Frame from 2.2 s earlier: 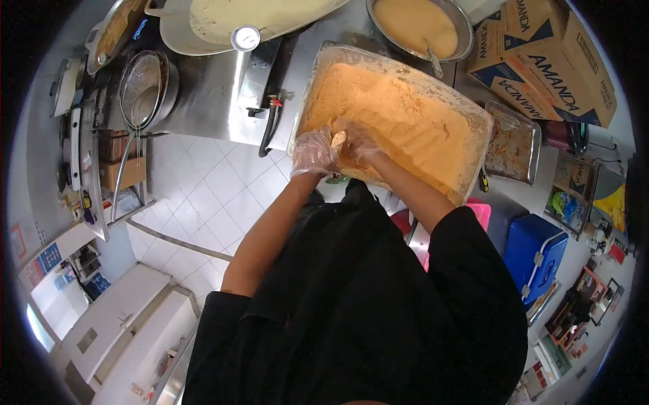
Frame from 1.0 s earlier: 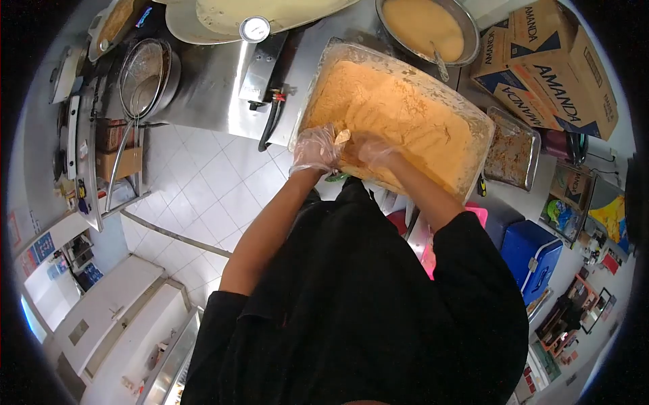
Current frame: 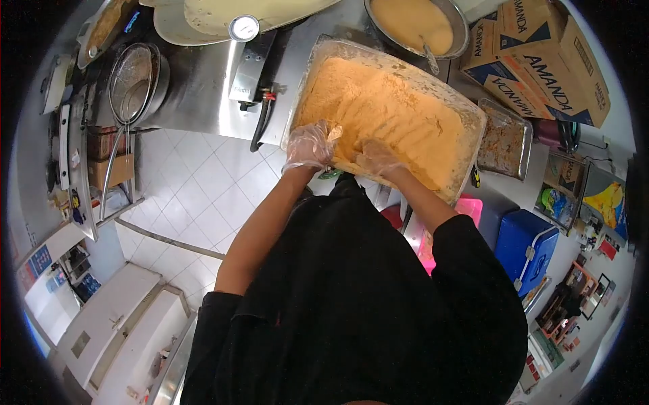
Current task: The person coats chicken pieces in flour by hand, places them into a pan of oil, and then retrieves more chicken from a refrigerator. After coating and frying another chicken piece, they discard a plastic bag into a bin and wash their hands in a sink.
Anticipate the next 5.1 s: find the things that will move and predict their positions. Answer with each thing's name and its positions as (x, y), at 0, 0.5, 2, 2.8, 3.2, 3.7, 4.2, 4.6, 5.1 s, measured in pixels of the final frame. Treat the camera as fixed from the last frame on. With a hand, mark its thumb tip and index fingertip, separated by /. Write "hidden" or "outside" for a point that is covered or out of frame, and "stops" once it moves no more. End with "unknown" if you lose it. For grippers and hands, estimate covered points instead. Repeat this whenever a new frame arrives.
flour-coated chicken piece: (365, 154) (369, 146) (358, 116) (344, 125) (344, 129) (343, 134) (343, 137) (349, 106) (355, 108)
right hand: (356, 146)/(365, 135) (369, 139)/(369, 122) (350, 121)/(357, 115) (341, 125)/(341, 122) (333, 137)/(334, 128) (341, 127)/(343, 118) (338, 134)/(338, 124) (353, 121)/(356, 117) (351, 116)/(358, 105)

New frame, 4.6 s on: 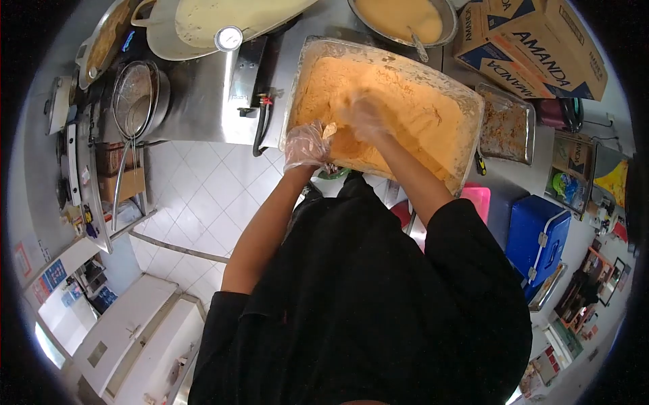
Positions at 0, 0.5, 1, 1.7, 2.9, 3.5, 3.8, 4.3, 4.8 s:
flour-coated chicken piece: (345, 103) (350, 105) (344, 109) hidden hidden (344, 105) (341, 142) (344, 111) (340, 117)
right hand: (350, 118)/(353, 114) (347, 113)/(353, 101) (348, 122)/(353, 119) (329, 128)/(329, 125) (328, 127)/(329, 124) (343, 117)/(341, 112) (335, 120)/(332, 119) (341, 129)/(343, 125) (328, 136)/(324, 129)

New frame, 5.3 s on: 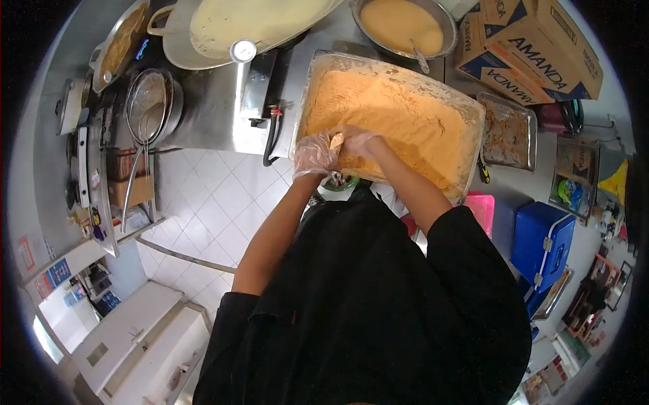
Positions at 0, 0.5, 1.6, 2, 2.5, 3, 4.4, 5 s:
flour-coated chicken piece: (343, 134) (410, 108) (395, 119) (385, 123) (291, 56) (96, 58) hidden hidden
left hand: (338, 136)/(324, 136) (336, 144)/(324, 137) (331, 148)/(321, 138) (300, 134)/(298, 123) (194, 199)/(209, 190) (185, 223)/(197, 220) (166, 246)/(180, 241) (187, 297)/(194, 292)
right hand: (334, 137)/(336, 134) (402, 108)/(405, 109) (389, 117)/(392, 112) (398, 104)/(400, 102) (284, 15)/(292, 4) (85, 46)/(86, 44) (126, 106)/(130, 103) (114, 167)/(117, 162)

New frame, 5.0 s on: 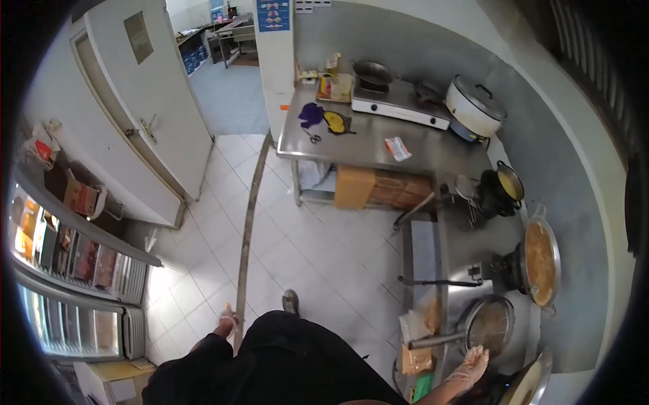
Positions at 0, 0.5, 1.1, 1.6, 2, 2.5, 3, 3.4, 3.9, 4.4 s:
left hand: (228, 300)/(237, 309) (229, 208)/(238, 219) (187, 222)/(199, 234) (161, 169)/(169, 178) (176, 152)/(181, 158) (183, 141)/(187, 148) (181, 144)/(186, 151) (178, 148)/(187, 154) (184, 168)/(194, 174) (290, 261)/(292, 252)
right hand: (486, 352)/(484, 345) (392, 141)/(388, 146) (306, 40)/(311, 45) (300, 21)/(303, 20) (300, 16)/(302, 16) (298, 15)/(299, 14) (300, 19)/(302, 18) (294, 34)/(300, 35) (232, 101)/(236, 102) (152, 142)/(156, 141)

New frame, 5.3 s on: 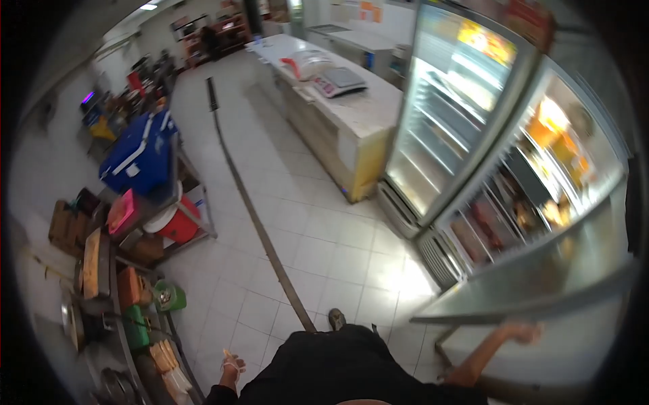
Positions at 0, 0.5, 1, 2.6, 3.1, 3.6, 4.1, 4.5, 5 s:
glass refrigerator door: (537, 271) (440, 255) hidden hidden hidden hidden hidden hidden hidden
left hand: (227, 347)/(237, 351) (221, 303)/(231, 308) (222, 162)/(229, 169) unknown
right hand: (534, 322)/(537, 322) (465, 238)/(472, 239) (340, 148)/(347, 149) unknown

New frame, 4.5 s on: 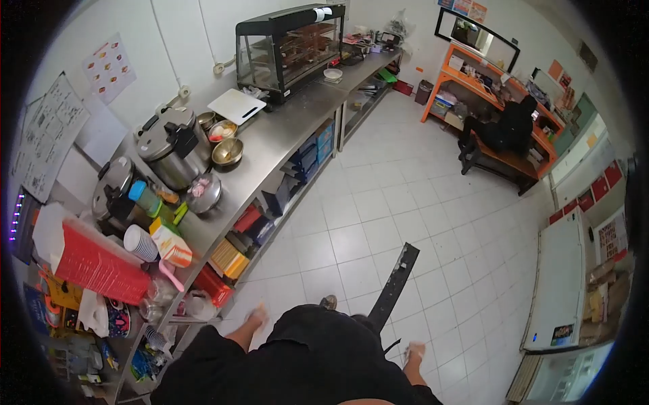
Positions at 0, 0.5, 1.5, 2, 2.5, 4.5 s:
left hand: (265, 305)/(267, 313) (319, 193)/(322, 203) (330, 135)/(332, 140) (342, 153)/(345, 163) (374, 156)/(380, 165) (413, 322)/(411, 311)
right hand: (411, 339)/(409, 343) (436, 300)/(436, 300) (435, 150)/(436, 153) (433, 136)/(434, 138) (418, 121)/(419, 121) (252, 282)/(256, 281)

